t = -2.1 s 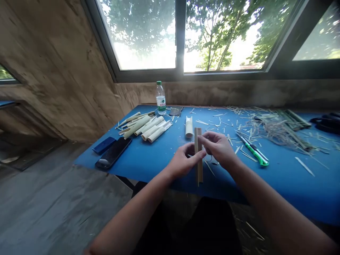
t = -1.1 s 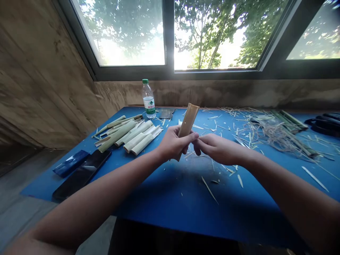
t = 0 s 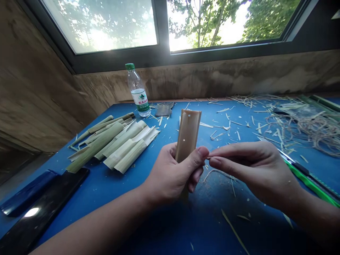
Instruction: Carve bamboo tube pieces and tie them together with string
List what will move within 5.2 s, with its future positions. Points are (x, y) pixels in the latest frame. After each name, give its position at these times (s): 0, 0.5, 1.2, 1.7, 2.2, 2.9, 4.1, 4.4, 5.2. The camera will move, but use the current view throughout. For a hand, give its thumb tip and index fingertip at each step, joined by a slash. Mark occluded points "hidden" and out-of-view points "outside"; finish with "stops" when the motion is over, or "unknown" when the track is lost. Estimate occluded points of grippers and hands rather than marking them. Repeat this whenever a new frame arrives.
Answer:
split bamboo piece with drilled holes: (186, 151) (187, 154) (201, 172) (207, 175) (205, 175) (205, 174) (206, 171) (206, 173) (210, 173)
thin piece of twine: (215, 170) (221, 171) (226, 171) (227, 175) (225, 170) stops
left hand: (214, 146)/(199, 170) (222, 153)/(209, 161) (194, 147)/(210, 193) (201, 150)/(213, 200) (198, 148)/(212, 197) (197, 147)/(210, 203) (239, 172)/(228, 181) (239, 177)/(232, 176) (250, 194)/(241, 168)
right hand: (209, 168)/(206, 158) (209, 159)/(209, 151) (213, 163)/(212, 169) (214, 166)/(214, 175) (214, 166)/(212, 171) (217, 169)/(220, 173) (218, 172)/(221, 170) (221, 169)/(220, 168) (218, 170)/(227, 179)

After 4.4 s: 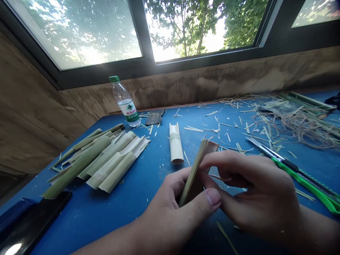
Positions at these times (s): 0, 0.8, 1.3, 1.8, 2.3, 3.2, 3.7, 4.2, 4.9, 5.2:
split bamboo piece with drilled holes: (193, 184) (196, 185) (195, 179) (192, 185) (189, 195) (197, 199) (185, 198) (191, 200) (193, 192) (193, 191)
thin piece of twine: (217, 178) (216, 177) (213, 178) (211, 175) (209, 173) (205, 211) (204, 194) (201, 200) (217, 137) (227, 143)
left hand: (224, 187)/(222, 184) (236, 206)/(228, 175) (193, 165)/(205, 170) (187, 159)/(197, 169) (190, 156)/(194, 167) (195, 160)/(209, 166) (178, 149)/(210, 181) (191, 157)/(208, 202) (217, 182)/(206, 207) (218, 180)/(204, 202)
right hand: (208, 178)/(204, 178) (205, 180)/(214, 190) (206, 175)/(196, 174) (198, 176)/(197, 183) (198, 177)/(199, 174) (195, 182)/(187, 174) (194, 167)/(193, 169) (202, 142)/(202, 141) (226, 119)/(227, 122) (251, 110)/(256, 117)

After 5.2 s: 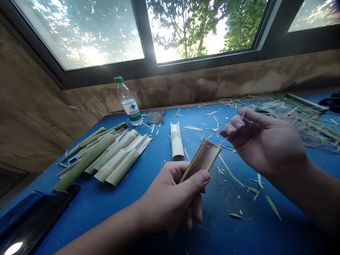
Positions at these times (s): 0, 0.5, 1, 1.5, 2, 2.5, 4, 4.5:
split bamboo piece with drilled holes: (193, 181) (197, 183) (183, 167) (173, 174) (173, 174) (171, 177) stops
thin piece of twine: (224, 140) (242, 136) (224, 142) (196, 151) (198, 161) (194, 162) (198, 160) (200, 162)
left hand: (215, 170)/(203, 190) (219, 174)/(205, 194) (212, 176)/(198, 179) (199, 153)/(192, 159) (204, 159)/(195, 167) (194, 147)/(194, 169) (198, 152)/(199, 173) (205, 163)/(201, 162)
right hand: (246, 110)/(249, 116) (290, 95)/(300, 102) (278, 91)/(291, 84) (201, 154)/(199, 152) (201, 161)/(196, 163) (201, 163)/(199, 164) (203, 162)/(199, 164) (204, 161)/(203, 165)

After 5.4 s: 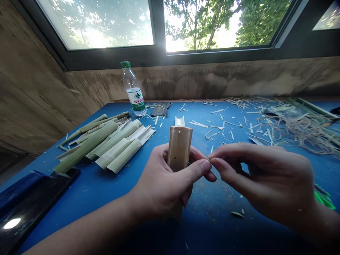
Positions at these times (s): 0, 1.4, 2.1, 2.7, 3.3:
left hand: (222, 167)/(208, 165) (221, 166)/(209, 164) (215, 156)/(203, 169) (213, 149)/(206, 166) (218, 161)/(208, 163)
right hand: (211, 158)/(209, 164) (216, 158)/(212, 163) (218, 158)/(215, 166) (219, 157)/(215, 164) (216, 156)/(214, 162)

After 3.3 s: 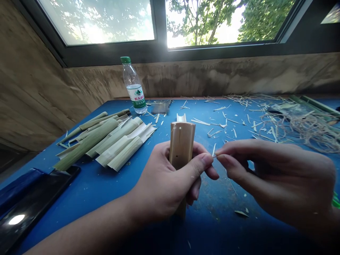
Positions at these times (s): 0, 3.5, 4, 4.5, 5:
split bamboo piece with drilled holes: (180, 166) (222, 168) (221, 169) (220, 169) (214, 168)
thin piece of twine: (215, 156) (236, 148) (243, 149) (251, 151) (239, 157)
left hand: (223, 159)/(213, 162) (228, 160)/(240, 176) (230, 166)/(237, 166) (228, 155)/(235, 177) (218, 148)/(229, 168)
right hand: (221, 154)/(218, 160) (250, 149)/(249, 168) unknown

